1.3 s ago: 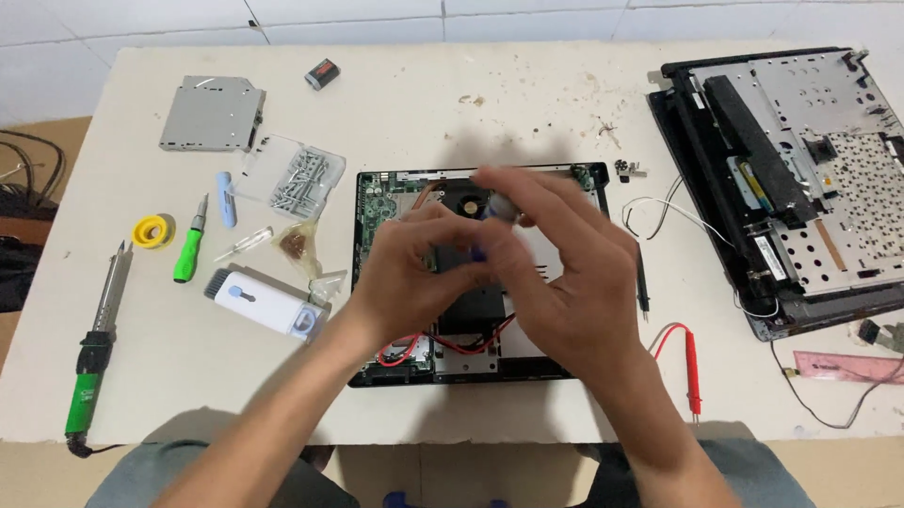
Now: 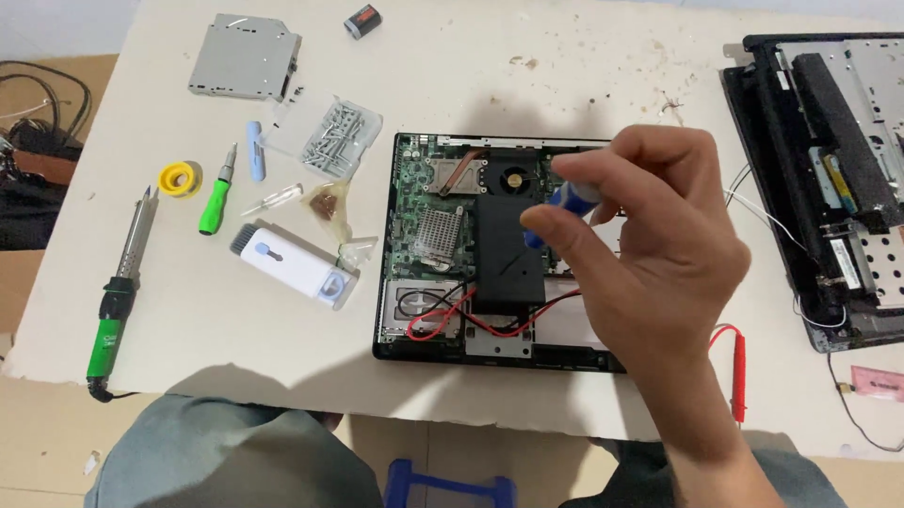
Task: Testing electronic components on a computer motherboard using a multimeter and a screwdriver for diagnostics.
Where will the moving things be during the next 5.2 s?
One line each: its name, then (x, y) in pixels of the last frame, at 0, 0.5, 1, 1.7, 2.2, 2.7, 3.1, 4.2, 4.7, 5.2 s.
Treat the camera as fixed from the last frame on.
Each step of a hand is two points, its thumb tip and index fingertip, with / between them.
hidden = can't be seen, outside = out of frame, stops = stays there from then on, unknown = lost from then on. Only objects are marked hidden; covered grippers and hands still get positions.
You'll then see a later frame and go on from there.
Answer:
blue-handled screwdriver: (557, 214) (553, 227) (560, 215) (554, 219) (733, 205) (510, 361) (477, 414) (519, 335) (507, 234) (323, 153)
black multimeter: (508, 257) (508, 257) (511, 295) (511, 293) (513, 247) (478, 222) (564, 240) (459, 204) (464, 269) (476, 257)
black multimeter back cover: (508, 251) (508, 251) (512, 288) (512, 287) (513, 240) (470, 208) (468, 206) (459, 199) (464, 264) (476, 252)
right hand: (530, 209)/(564, 163) (557, 214)/(554, 178) (571, 197)/(590, 146) (566, 196)/(576, 157) (823, 155)/(815, 127) (521, 235)/(495, 229) (531, 228)/(490, 242) (548, 242)/(495, 257) (460, 156)/(444, 155) (264, 112)/(270, 123)

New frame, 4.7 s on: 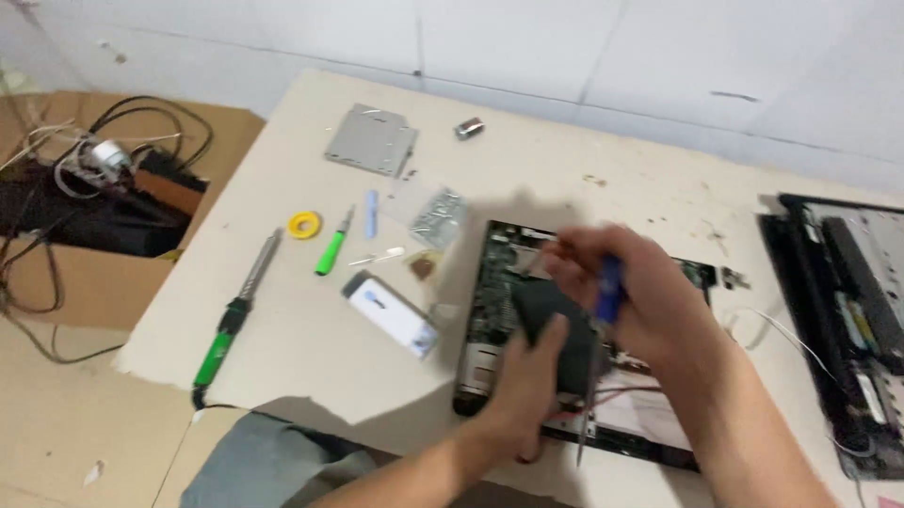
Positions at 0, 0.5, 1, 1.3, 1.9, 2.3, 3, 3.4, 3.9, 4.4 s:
blue-handled screwdriver: (605, 313) (435, 219) (565, 225) (618, 361) (621, 365) (679, 405) (670, 404) (671, 414) (670, 436) (676, 431)
black multimeter: (557, 336) (570, 328) (584, 320) (571, 320) (568, 331) (560, 324) (557, 322) (560, 326) (555, 337) (554, 341)
black multimeter back cover: (557, 332) (571, 324) (587, 317) (575, 317) (582, 329) (638, 310) (650, 306) (652, 318) (638, 335) (638, 333)
left hand: (558, 318)/(563, 314) (589, 338)/(593, 343) (554, 299)/(587, 309) (532, 297)/(604, 329) (532, 299)/(595, 328) (519, 286)/(591, 308) (524, 283)/(592, 307) (527, 290)/(584, 307) (567, 309)/(597, 322) (557, 303)/(602, 333)
right hand: (574, 246)/(558, 242) (397, 180)/(396, 188) (500, 162)/(496, 183) (559, 361)/(602, 325) (570, 363)/(592, 328) (659, 324)/(622, 341) (695, 318)/(613, 311) (691, 349)/(620, 334) (665, 372)/(611, 334) (665, 373)/(606, 334)

